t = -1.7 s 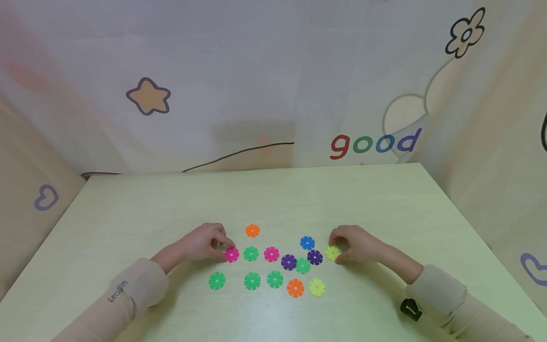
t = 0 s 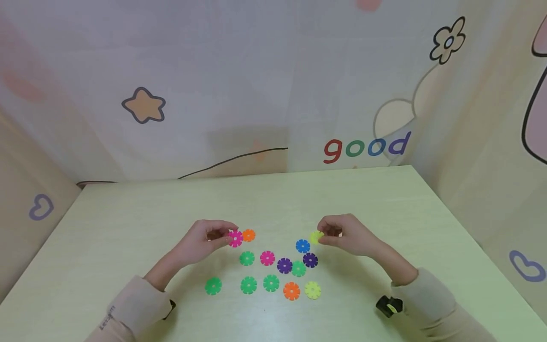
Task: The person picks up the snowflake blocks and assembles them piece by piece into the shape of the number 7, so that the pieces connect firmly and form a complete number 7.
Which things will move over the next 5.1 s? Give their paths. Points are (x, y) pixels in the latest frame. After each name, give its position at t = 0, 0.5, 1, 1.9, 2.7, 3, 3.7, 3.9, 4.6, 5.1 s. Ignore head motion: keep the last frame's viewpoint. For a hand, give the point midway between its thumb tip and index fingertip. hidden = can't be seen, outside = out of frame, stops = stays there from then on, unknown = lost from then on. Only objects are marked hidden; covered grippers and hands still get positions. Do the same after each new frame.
pink snowflake block: (235, 238) (239, 230) (245, 228) (256, 224) (263, 226) (265, 228) (265, 233) stops
yellow snowflake block: (316, 237) (305, 231) (299, 226) (286, 227) (281, 228) (281, 229) (280, 233) (279, 233) stops
left hand: (241, 232) (243, 224) (247, 221) (259, 216) (265, 218) (267, 220) (268, 225) stops
right hand: (317, 235) (308, 230) (301, 225) (290, 226) (284, 228) (284, 228) (284, 233) (283, 234) (281, 234) (293, 236)

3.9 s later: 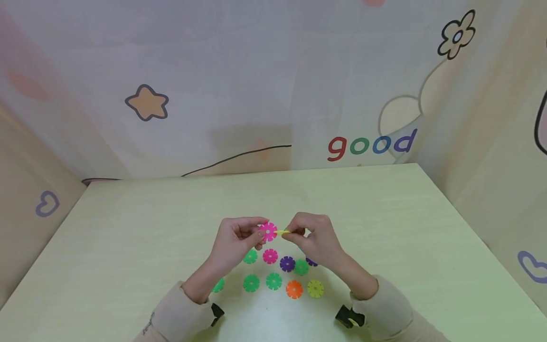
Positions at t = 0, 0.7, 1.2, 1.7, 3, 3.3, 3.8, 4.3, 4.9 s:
purple snowflake block: (312, 260) (312, 260) (312, 260) (312, 260) (314, 260) (315, 259) (314, 259) (313, 246) (309, 238)
right hand: (286, 232) (284, 232) (296, 234) (310, 240) (315, 254) (318, 253) (318, 251) (317, 239) (313, 230)

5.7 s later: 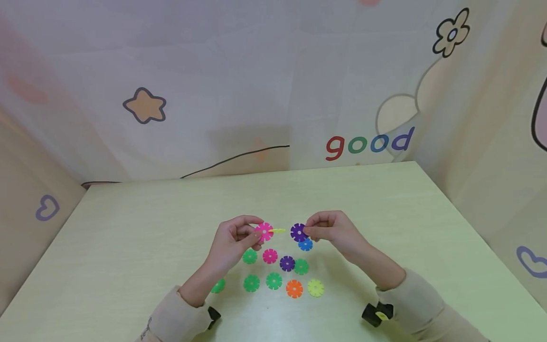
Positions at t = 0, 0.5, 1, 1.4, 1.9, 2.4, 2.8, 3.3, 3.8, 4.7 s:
purple snowflake block: (299, 233) (295, 233) (290, 233) (290, 236) (290, 235) (290, 236) (291, 237) (289, 236) stops
left hand: (267, 225) (268, 226) (267, 225) (267, 228) (269, 227) (269, 228) (278, 234) stops
right hand: (305, 225) (300, 225) (296, 224) (295, 228) (294, 227) (294, 227) (295, 227) (296, 228) (306, 242) (316, 273)

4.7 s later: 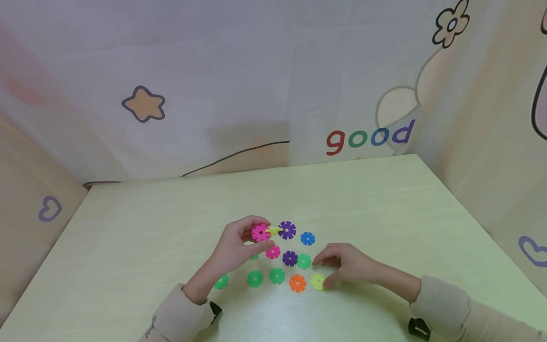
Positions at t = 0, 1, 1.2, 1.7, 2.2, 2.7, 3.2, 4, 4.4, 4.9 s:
yellow snowflake block: (318, 281) (322, 280) (324, 279) (324, 275) (320, 261) (318, 245) (314, 234) (307, 229) (305, 230) (298, 235)
right hand: (318, 268) (323, 272) (324, 269) (324, 266) (322, 254) (320, 241) (316, 230) (309, 225) (308, 227) (302, 233)

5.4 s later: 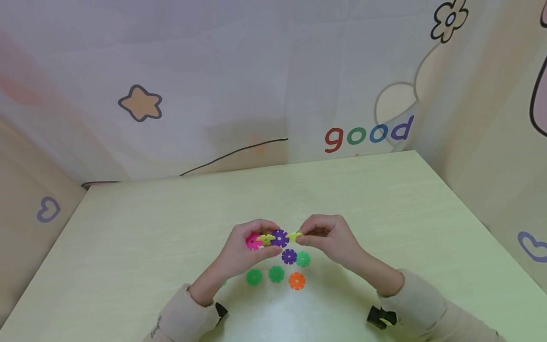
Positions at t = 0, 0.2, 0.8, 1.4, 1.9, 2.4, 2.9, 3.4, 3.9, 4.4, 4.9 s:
right hand: (299, 234) (299, 236) (298, 237) (296, 238) (296, 239) (304, 235) (306, 230) (309, 229) (306, 232) (312, 233) (311, 233)

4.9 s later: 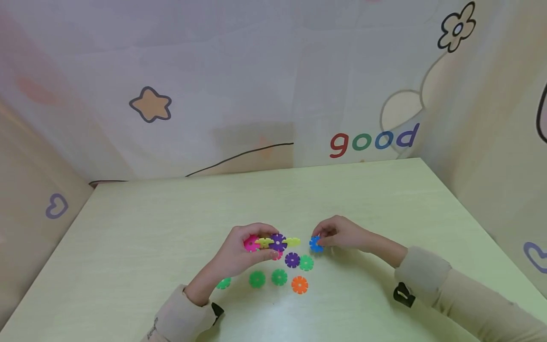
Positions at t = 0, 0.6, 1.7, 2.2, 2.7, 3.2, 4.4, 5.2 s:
pink snowflake block: (251, 243) (251, 243) (251, 243) (251, 243) (250, 242) (254, 242) (272, 285) (271, 288)
yellow snowflake block: (264, 242) (264, 241) (263, 240) (264, 240) (262, 240) (266, 240) (277, 270) (273, 272)
purple snowflake block: (278, 242) (277, 241) (277, 240) (278, 240) (276, 238) (278, 238) (283, 256) (276, 257)
yellow snowflake block: (292, 242) (291, 241) (292, 238) (291, 237) (290, 235) (292, 235) (287, 243) (276, 243)
blue snowflake block: (316, 244) (314, 239) (309, 235) (305, 234) (303, 234) (304, 232) (291, 233) (277, 230)
right hand: (315, 237) (312, 231) (308, 227) (306, 227) (303, 228) (304, 226) (299, 221) (299, 226)

